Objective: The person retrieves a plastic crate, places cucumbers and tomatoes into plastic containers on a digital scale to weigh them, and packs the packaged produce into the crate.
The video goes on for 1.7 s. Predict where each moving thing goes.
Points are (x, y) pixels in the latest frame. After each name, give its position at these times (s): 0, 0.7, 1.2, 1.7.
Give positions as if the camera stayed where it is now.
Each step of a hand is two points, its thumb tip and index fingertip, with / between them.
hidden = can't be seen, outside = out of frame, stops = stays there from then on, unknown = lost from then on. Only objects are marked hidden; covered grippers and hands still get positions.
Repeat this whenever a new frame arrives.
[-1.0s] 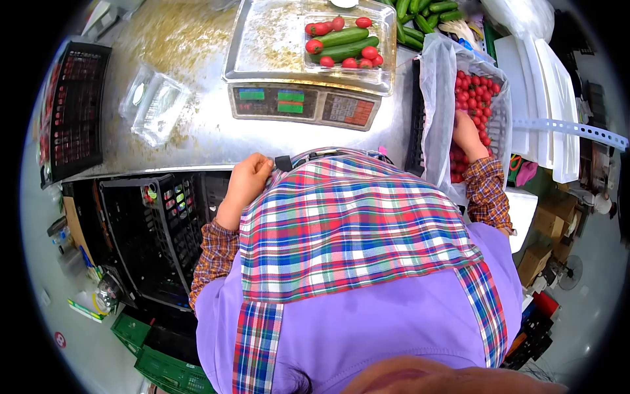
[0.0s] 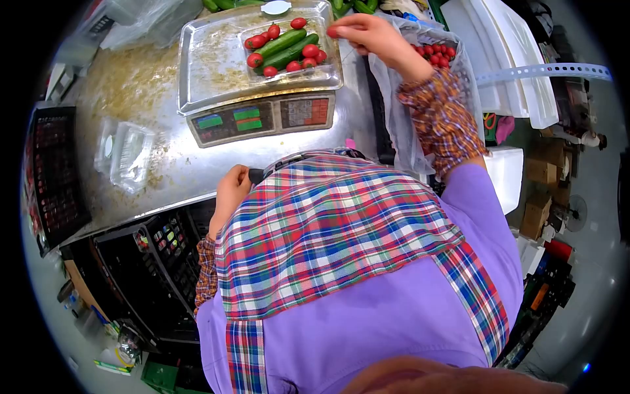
red cherry tomato: hidden (344, 38) (292, 67) (286, 79)
left hand: (249, 175)/(249, 175) (251, 178)/(253, 176) (250, 182)/(250, 180) (248, 190)/(247, 190)
right hand: (339, 30)/(333, 28) (349, 39)/(334, 34) (294, 65)/(294, 50) (355, 22)/(349, 18)

